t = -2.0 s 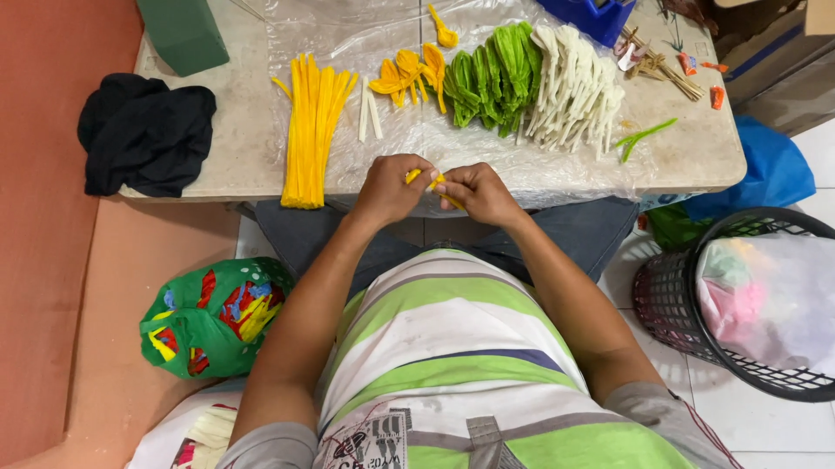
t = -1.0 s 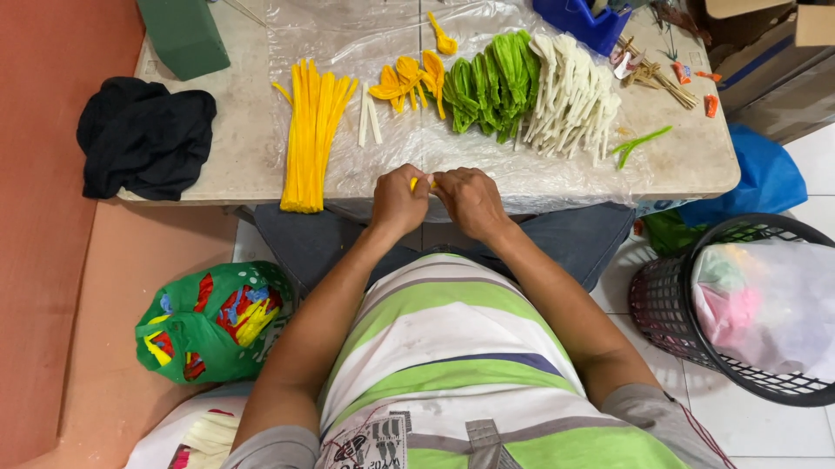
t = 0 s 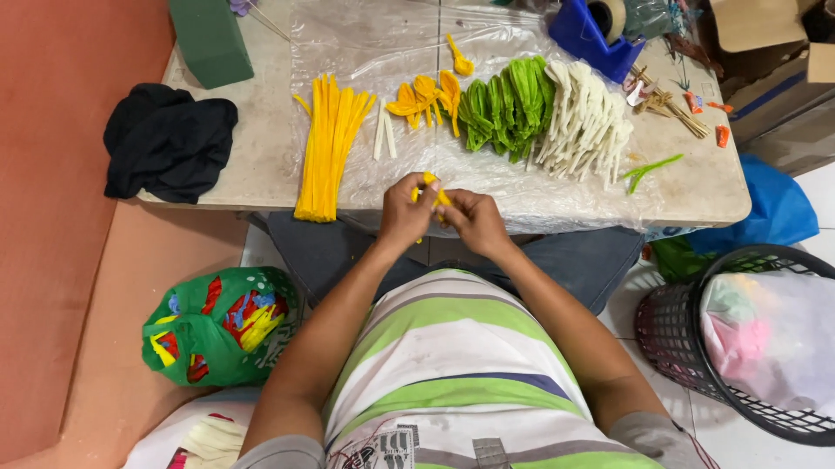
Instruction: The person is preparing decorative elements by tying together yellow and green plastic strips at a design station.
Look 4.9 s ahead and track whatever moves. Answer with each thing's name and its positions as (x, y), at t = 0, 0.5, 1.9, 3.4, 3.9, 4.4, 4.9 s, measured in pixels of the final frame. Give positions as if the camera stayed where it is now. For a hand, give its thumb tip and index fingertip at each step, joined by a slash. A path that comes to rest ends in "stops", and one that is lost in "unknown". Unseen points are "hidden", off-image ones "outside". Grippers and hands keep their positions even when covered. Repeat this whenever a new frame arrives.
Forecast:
twisted cluster of short yellow pipe cleaners: (432, 193) hidden hidden (432, 188) (440, 184) (439, 184) (417, 151)
long yellow pipe cleaner: hidden hidden (344, 115) (481, 186) (482, 187) (495, 188) (491, 184)
left hand: (433, 185)/(435, 185) (315, 179)/(302, 173) (328, 170)/(320, 164) (447, 168)/(448, 166) (440, 180)/(441, 176) (444, 187)/(443, 184) (417, 151)/(420, 148)
right hand: (438, 208)/(434, 198) (444, 226)/(440, 218) (447, 229)/(442, 221) (443, 206)/(455, 175) (448, 201)/(453, 186) (459, 196)/(463, 187) (483, 189)/(491, 173)

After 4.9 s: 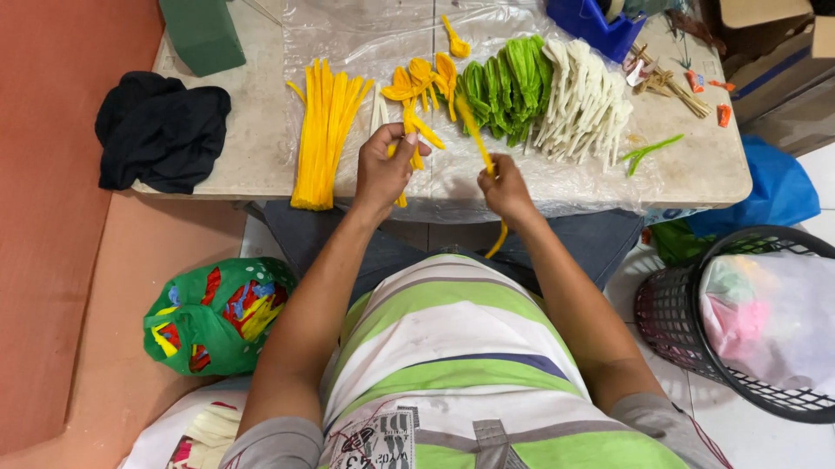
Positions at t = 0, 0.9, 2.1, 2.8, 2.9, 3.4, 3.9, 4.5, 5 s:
twisted cluster of short yellow pipe cleaners: (414, 135) (438, 171) (446, 175) (444, 185) (445, 187) (448, 186) (430, 211) (441, 198) (443, 187)
long yellow pipe cleaner: (491, 169) (484, 186) (452, 167) (452, 174) (451, 175) (464, 165) (440, 188) (450, 177) (459, 169)
left hand: (414, 135)/(417, 132) (442, 171)/(444, 177) (442, 179)/(448, 173) (436, 186)/(449, 183) (437, 189)/(451, 187) (452, 191)/(453, 205) (423, 125)/(423, 103) (433, 166)/(436, 164) (430, 158)/(433, 163)
right hand: (482, 174)/(490, 158) (460, 176)/(478, 124) (455, 177)/(457, 172) (453, 179)/(449, 185) (452, 179)/(451, 187) (467, 165)/(463, 174) (444, 191)/(442, 198) (457, 185)/(452, 191) (462, 176)/(458, 182)

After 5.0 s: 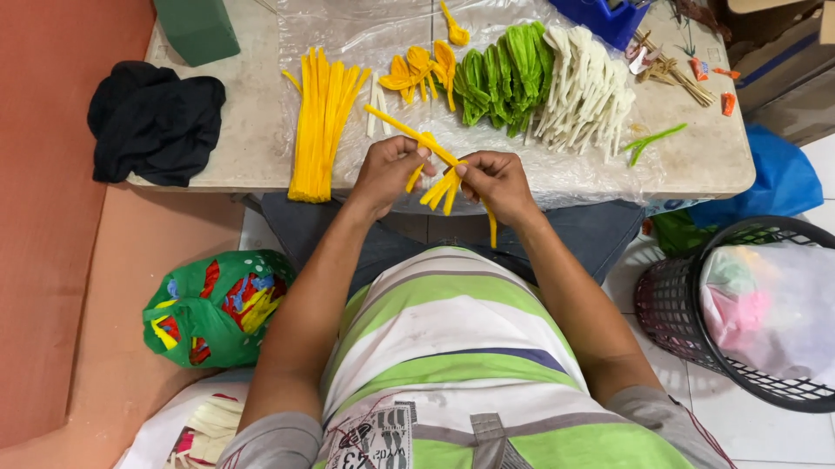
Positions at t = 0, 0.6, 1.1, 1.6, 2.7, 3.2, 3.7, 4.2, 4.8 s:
twisted cluster of short yellow pipe cleaners: (440, 180) (438, 168) (441, 180) (443, 180) (444, 194) (408, 179) (429, 191) (435, 200) (436, 206)
long yellow pipe cleaner: (455, 162) (449, 150) (448, 162) (447, 163) (442, 171) (408, 156) (440, 190) (446, 203) (446, 209)
left hand: (426, 151)/(429, 156) (431, 148)/(434, 145) (435, 164)/(439, 157) (441, 173)/(446, 166) (443, 172)/(442, 180) (417, 154)/(410, 166) (437, 191)/(438, 199) (440, 202)/(442, 211) (442, 208)/(443, 216)
right hand: (458, 169)/(455, 175) (447, 157)/(443, 161) (454, 173)/(451, 174) (450, 168)/(447, 160) (448, 171)/(449, 166) (474, 188)/(470, 187) (497, 126)/(499, 119) (483, 126)/(469, 120) (472, 131)/(461, 129)

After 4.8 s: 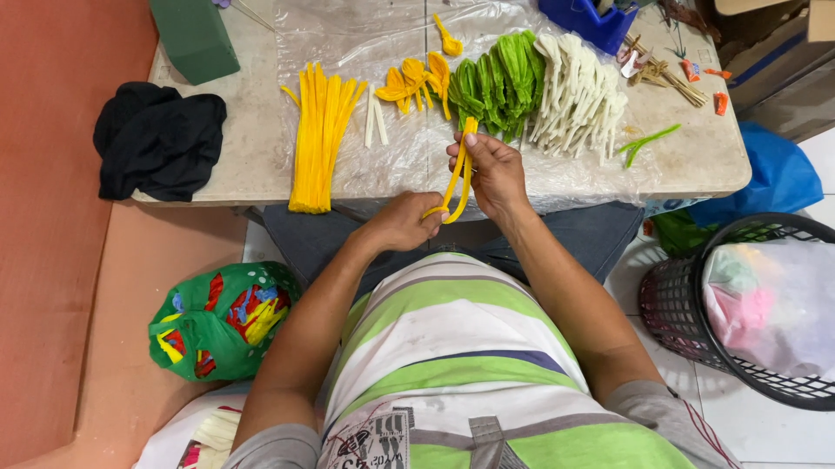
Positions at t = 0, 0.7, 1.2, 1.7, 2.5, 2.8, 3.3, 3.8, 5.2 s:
twisted cluster of short yellow pipe cleaners: (434, 211) (442, 192) (446, 199) (439, 180) (431, 177) (444, 178) (424, 172) (435, 165) (440, 187)
long yellow pipe cleaner: (445, 214) (456, 173) (457, 157) (457, 157) (450, 172) (451, 174) (445, 167) stops
left hand: (440, 214)/(442, 221) (459, 177)/(456, 201) (452, 170)/(461, 182) (446, 172)/(449, 172) (437, 177)/(447, 176) (437, 178)/(451, 175) (434, 173)/(444, 172) (434, 168)/(446, 167) (440, 174)/(445, 175)
right hand: (468, 137)/(457, 135) (500, 92)/(482, 93) (450, 150)/(441, 158) (455, 149)/(445, 157) (453, 177)/(450, 192) (453, 167)/(453, 194) (451, 165)/(447, 163) (448, 171)/(449, 170) (479, 122)/(460, 131)

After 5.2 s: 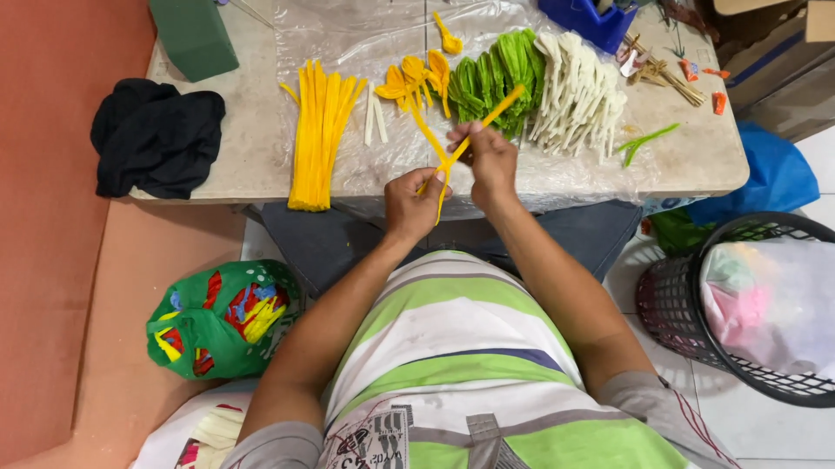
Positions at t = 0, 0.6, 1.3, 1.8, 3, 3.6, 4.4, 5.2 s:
left hand: (439, 174)/(444, 175) (437, 169)/(438, 161) (429, 172)/(437, 163) (446, 179)/(448, 186) (450, 187)/(451, 190) (447, 188)/(449, 193) (443, 191)/(443, 190) (441, 187)/(441, 189)
right hand: (478, 122)/(460, 131) (445, 177)/(445, 176) (450, 174)/(447, 174) (452, 175)/(447, 171) (451, 157)/(453, 172) (450, 179)/(449, 174) stops

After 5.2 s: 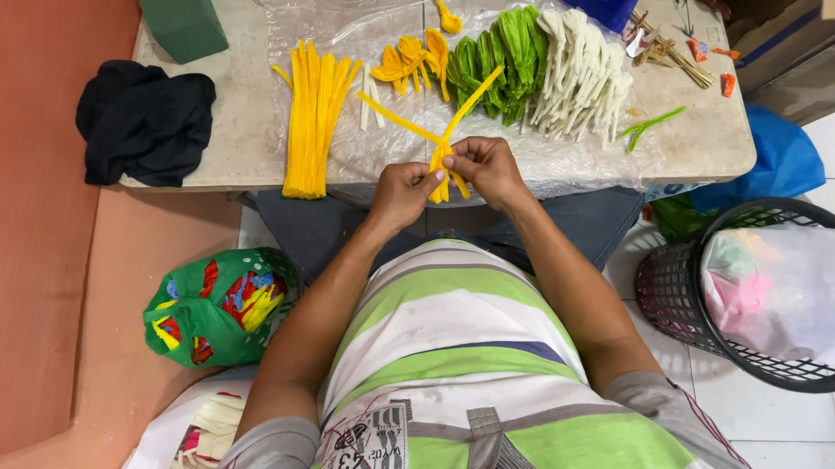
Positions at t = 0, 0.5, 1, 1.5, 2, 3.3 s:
long yellow pipe cleaner: (442, 142) (444, 143) (437, 145) (429, 138) (428, 129) (434, 140)
left hand: (437, 172)/(437, 175) (441, 176)/(442, 180) (443, 166)/(438, 165) (437, 151)/(433, 155) (435, 140)/(429, 145) (440, 148)/(435, 151)
right hand: (444, 159)/(446, 159) (449, 149)/(448, 151) (444, 172)/(445, 167) (443, 187)/(445, 183) (439, 183)/(440, 178) (439, 175)/(438, 171)

